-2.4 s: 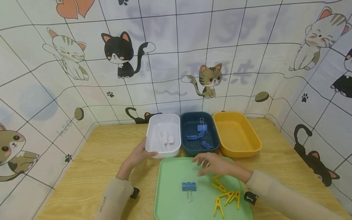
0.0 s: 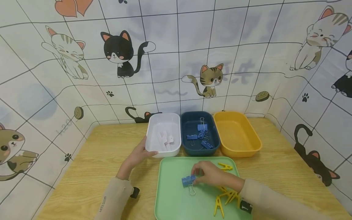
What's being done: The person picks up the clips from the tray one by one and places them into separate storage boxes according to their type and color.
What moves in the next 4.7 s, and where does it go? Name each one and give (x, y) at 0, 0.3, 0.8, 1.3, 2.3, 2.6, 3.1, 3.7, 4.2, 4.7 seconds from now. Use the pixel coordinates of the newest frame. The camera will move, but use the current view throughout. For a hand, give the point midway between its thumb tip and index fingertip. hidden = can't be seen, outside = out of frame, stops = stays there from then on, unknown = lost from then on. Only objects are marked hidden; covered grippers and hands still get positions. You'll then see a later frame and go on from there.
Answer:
blue binder clip: (189, 182) (189, 178) (189, 171) (190, 162) (195, 144) (196, 140) (196, 136) (197, 133) (198, 131) (199, 128)
right hand: (194, 180) (195, 177) (195, 171) (196, 162) (202, 145) (203, 142) (203, 137) (204, 134) (204, 132) (205, 129)

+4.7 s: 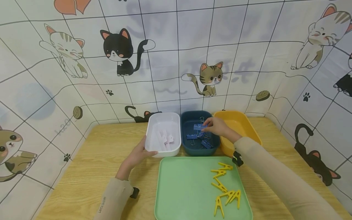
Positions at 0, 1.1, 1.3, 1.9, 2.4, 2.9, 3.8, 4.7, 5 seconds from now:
right hand: (205, 128) (206, 124) (207, 125) (212, 130) (219, 137) (223, 146) (229, 158) (231, 167) (230, 168)

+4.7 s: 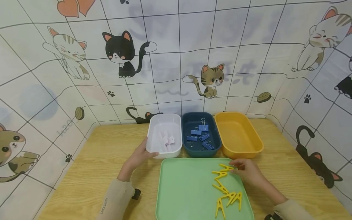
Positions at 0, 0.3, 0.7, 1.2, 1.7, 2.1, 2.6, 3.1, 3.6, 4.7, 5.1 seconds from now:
yellow clothespin: (227, 168) (227, 168) (227, 168) (229, 165) (231, 158) (232, 151) (235, 144) (237, 140) (240, 135) (240, 144) (240, 144)
right hand: (232, 168) (231, 169) (230, 169) (233, 167) (235, 161) (238, 154) (241, 146) (243, 142) (247, 137) (249, 133) (248, 137)

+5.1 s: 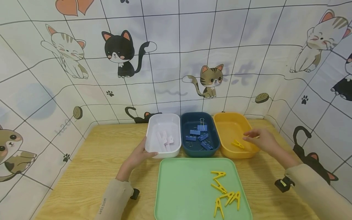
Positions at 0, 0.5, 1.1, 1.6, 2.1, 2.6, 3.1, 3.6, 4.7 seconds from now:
yellow clothespin: (219, 174) (219, 174) (219, 174) (219, 174) (219, 174) (219, 174) (220, 172) (226, 163) (234, 144)
right hand: (246, 137) (245, 144) (240, 155) (234, 163) (227, 171) (223, 174) (224, 173) (231, 165) (240, 147)

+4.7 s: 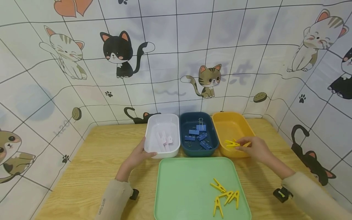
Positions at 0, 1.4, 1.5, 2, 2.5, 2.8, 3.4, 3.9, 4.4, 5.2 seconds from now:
yellow clothespin: (233, 144) (240, 132) (240, 132) (236, 146) stops
right hand: (239, 146) (246, 133) (246, 133) (247, 132) (246, 134) (244, 138) (243, 148) (240, 161) (238, 173) (238, 191)

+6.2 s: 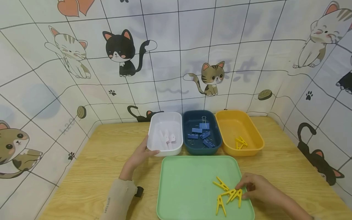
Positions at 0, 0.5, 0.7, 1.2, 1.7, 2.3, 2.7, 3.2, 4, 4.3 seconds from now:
yellow clothespin: (238, 195) (237, 193) (237, 191) (237, 180) (238, 168) (240, 154) (241, 148) (243, 141) (244, 132) (235, 143)
right hand: (241, 194) (239, 193) (240, 191) (242, 181) (243, 168) (245, 156) (247, 150) (249, 142) (249, 133) (250, 132)

